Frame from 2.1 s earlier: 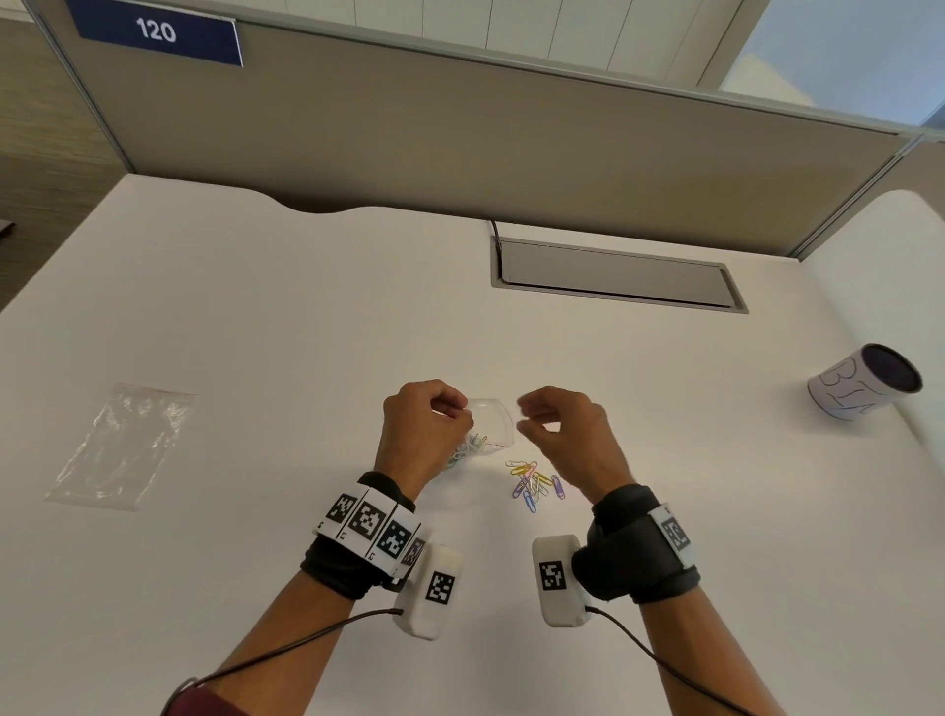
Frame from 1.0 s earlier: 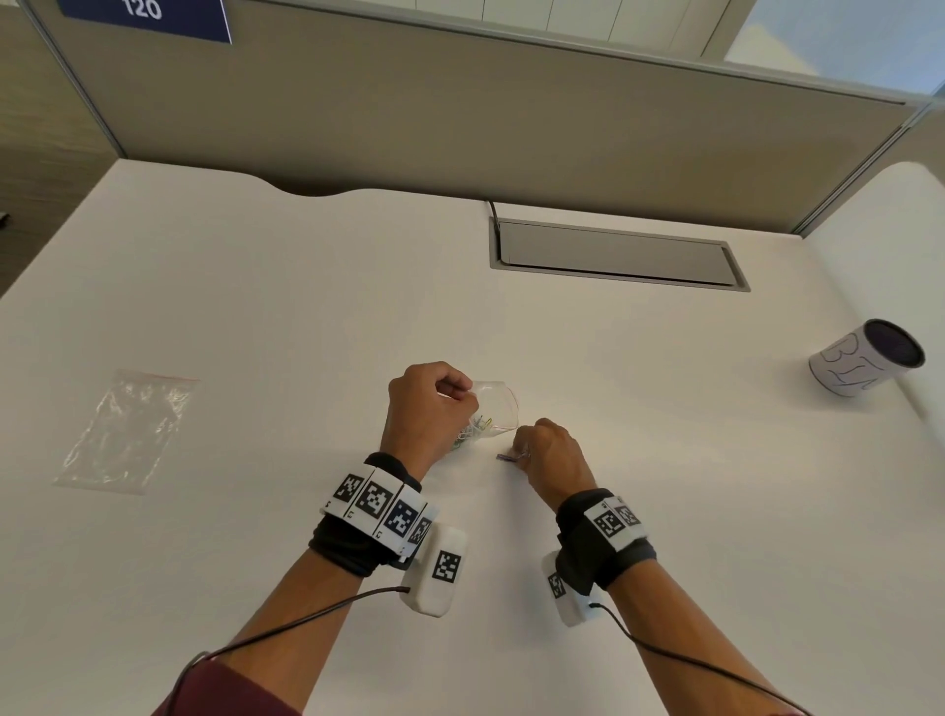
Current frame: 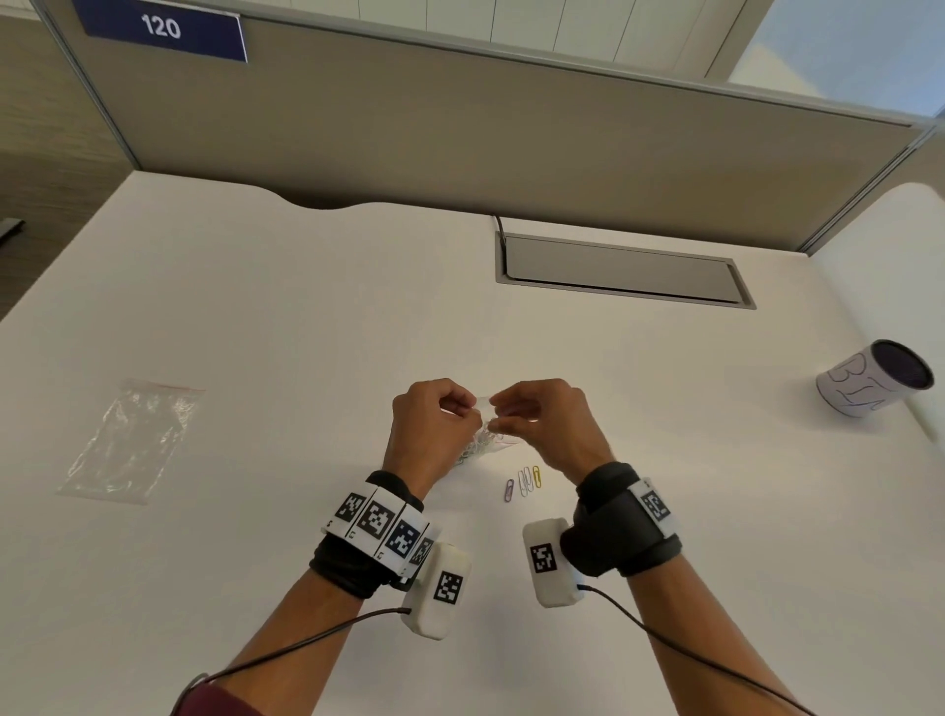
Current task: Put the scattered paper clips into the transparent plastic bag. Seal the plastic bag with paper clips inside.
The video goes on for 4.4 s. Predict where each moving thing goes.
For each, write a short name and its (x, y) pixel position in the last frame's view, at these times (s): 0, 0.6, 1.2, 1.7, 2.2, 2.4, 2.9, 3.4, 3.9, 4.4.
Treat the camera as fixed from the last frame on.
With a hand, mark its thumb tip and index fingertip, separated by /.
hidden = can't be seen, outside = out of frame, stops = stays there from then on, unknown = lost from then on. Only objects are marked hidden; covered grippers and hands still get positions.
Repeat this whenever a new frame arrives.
small clear zip bag with paper clips: (486, 434) (497, 432) (495, 431) (498, 431) (498, 435) (485, 442) (484, 428) (483, 454) (483, 471) (491, 461)
colored paper clips: (523, 483) (525, 478) hidden hidden (523, 429) hidden hidden hidden hidden hidden
left hand: (474, 411)/(474, 402) (475, 415)/(479, 407) (472, 416)/(477, 408) (474, 415)/(478, 408) (479, 418)/(482, 409) (476, 413)/(477, 406) (471, 409)/(467, 374) (485, 479)/(463, 442) (477, 464)/(450, 453) (466, 447)/(451, 410)
right hand: (492, 422)/(495, 407) (502, 490)/(542, 473) (528, 476)/(527, 473) (541, 479)/(534, 470) (524, 422)/(515, 419) (509, 424)/(494, 415) (479, 456)/(496, 450) (511, 448)/(509, 450) (536, 449)/(562, 430) (539, 431)/(576, 423)

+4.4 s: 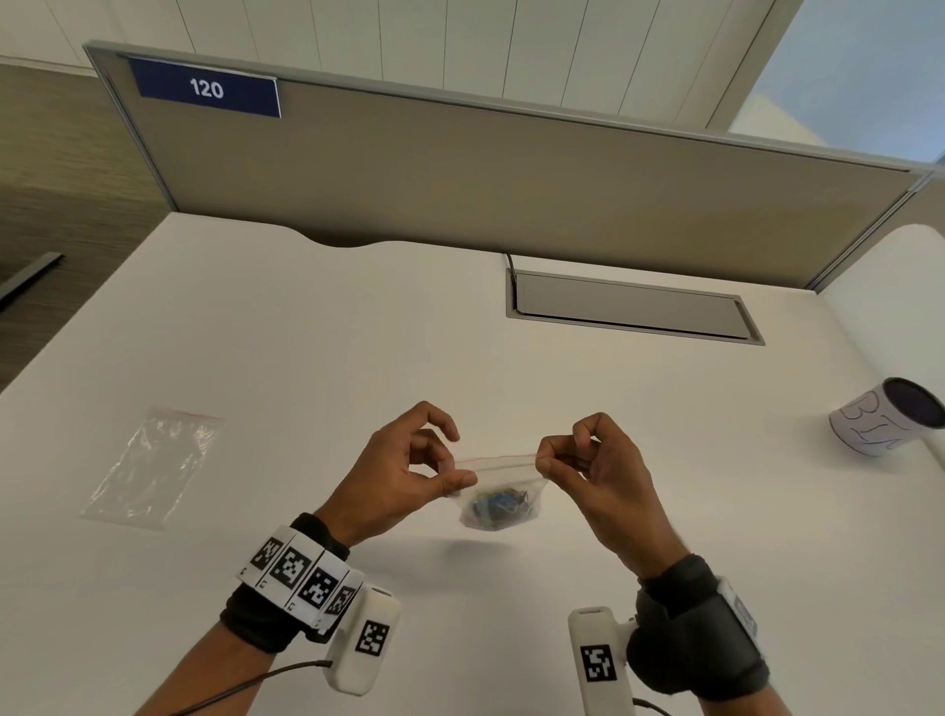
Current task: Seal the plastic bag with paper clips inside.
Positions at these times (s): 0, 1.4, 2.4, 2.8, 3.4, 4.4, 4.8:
small clear zip bag with paper clips: (499, 493) (522, 474) (521, 470) (510, 480) (510, 480) (514, 474) (502, 467)
left hand: (475, 479)/(461, 442) (524, 444)/(521, 437) (509, 433)/(503, 440) (518, 443)/(513, 444) (517, 448)/(505, 446) (511, 448)/(502, 449) (496, 439)/(488, 429)
right hand: (546, 464)/(582, 457) (538, 452)/(569, 440) (559, 446)/(592, 444) (529, 453)/(555, 440) (526, 458)/(535, 443) (526, 454)/(529, 453) (535, 441)/(543, 435)

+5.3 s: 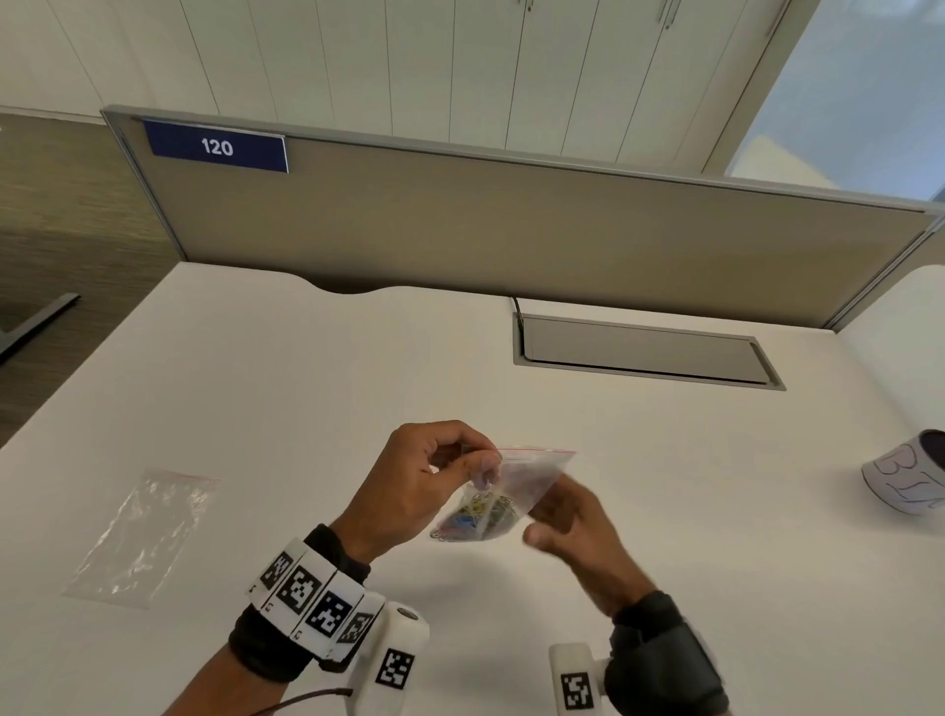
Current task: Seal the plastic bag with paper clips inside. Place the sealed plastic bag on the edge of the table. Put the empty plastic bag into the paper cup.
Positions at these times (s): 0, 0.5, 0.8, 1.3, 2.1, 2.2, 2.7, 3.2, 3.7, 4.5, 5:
small clear zip bag with paper clips: (496, 497) (482, 504) (480, 503) hidden hidden hidden (483, 339) stops
empty clear zip bag: (143, 537) (143, 537) (143, 537) (143, 537) (143, 537) (143, 537) (143, 537) hidden hidden (730, 635) outside
left hand: (491, 458)/(496, 464) (480, 484)/(440, 441) (487, 499)/(444, 431) unknown
right hand: (522, 532)/(509, 467) (495, 499)/(488, 490) (478, 515)/(466, 485) unknown

